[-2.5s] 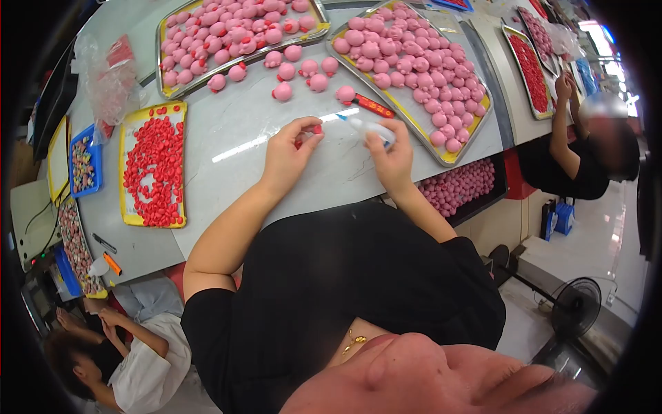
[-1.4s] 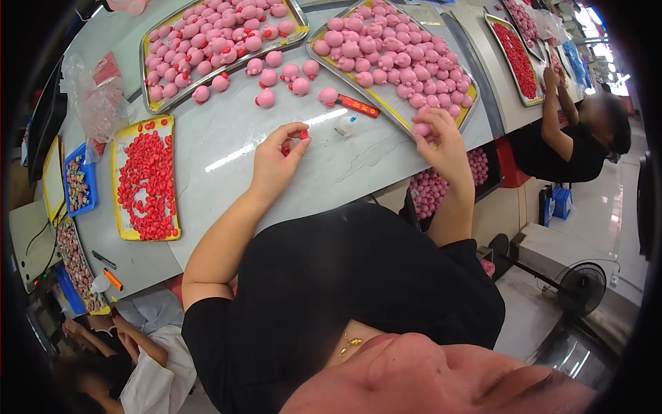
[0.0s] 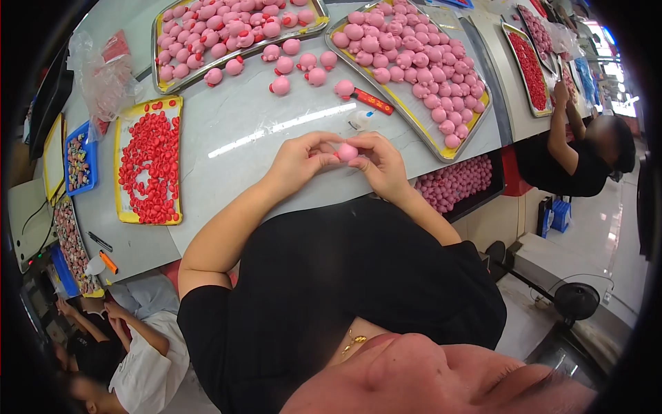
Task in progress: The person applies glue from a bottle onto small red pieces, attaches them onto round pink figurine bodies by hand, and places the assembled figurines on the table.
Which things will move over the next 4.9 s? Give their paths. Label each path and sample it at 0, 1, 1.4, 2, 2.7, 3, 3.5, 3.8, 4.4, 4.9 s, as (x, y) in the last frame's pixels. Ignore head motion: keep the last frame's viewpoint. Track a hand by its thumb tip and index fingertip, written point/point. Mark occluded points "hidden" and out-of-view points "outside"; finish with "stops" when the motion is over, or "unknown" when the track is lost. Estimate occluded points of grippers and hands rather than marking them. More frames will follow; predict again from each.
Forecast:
round pink figurine body: (348, 152) (339, 151) (344, 151) (337, 165) (332, 151) (325, 138) stops
small red piece: (337, 153) (330, 153) (332, 150) (329, 168) (323, 152) stops
left hand: (336, 159)/(339, 142) (331, 161)/(332, 140) (330, 160)/(330, 148) (336, 172)/(341, 145) (335, 155)/(341, 145) (330, 148)/(333, 130) (333, 151)/(334, 132) (332, 149)/(333, 130) stops
right hand: (350, 163)/(350, 143) (343, 163)/(341, 142) (343, 167)/(348, 150) (342, 176)/(339, 154) (357, 223)/(351, 211) (345, 175)/(346, 170) (359, 178)/(349, 172) (350, 170)/(336, 166) (349, 182)/(339, 170) (352, 187)/(343, 184)

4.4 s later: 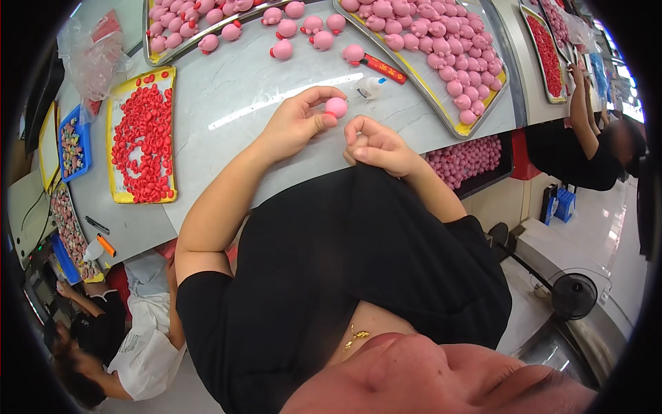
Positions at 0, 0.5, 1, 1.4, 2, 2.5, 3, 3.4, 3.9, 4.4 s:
round pink figurine body: (336, 108) (334, 106) (311, 85) (312, 85) (302, 78) stops
small red piece: (330, 116) (329, 115) (305, 92) (305, 94) (311, 84) stops
left hand: (340, 117)/(341, 97) (340, 119)/(340, 92) (312, 98)/(317, 72) (310, 100)/(321, 69) (353, 180)/(344, 175) (352, 160)/(353, 160) (351, 161)/(350, 161) (350, 156)/(351, 157) stops
right hand: (357, 155)/(346, 141) (361, 161)/(351, 156) (362, 162)/(358, 163) (359, 163)/(356, 160) (364, 155)/(357, 129) (373, 162)/(371, 154) (363, 151)/(367, 144) (364, 155)/(366, 149) (362, 167)/(365, 162) (365, 165)/(368, 161)

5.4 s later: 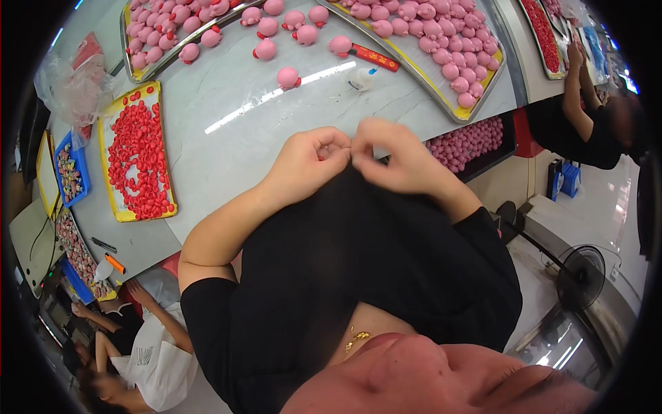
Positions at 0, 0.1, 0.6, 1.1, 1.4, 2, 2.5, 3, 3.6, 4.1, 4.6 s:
left hand: (348, 155)/(349, 154) (346, 155)/(347, 155) (345, 159)/(347, 157) (343, 149)/(346, 150) (343, 147)/(344, 147) (341, 144)/(341, 145) (343, 171)/(343, 167) (338, 159)/(334, 157) (310, 268)/(323, 242) (308, 266)/(313, 250) (308, 264)/(323, 261)
right hand: (357, 157)/(360, 150) (359, 156)/(361, 150) (361, 155)/(363, 152) (367, 150)/(364, 145) (377, 141)/(370, 138) (389, 149)/(375, 152) (393, 204)/(384, 187) (407, 236)/(405, 225) (459, 230)/(451, 238) (408, 242)/(406, 237) (425, 246)/(422, 243)

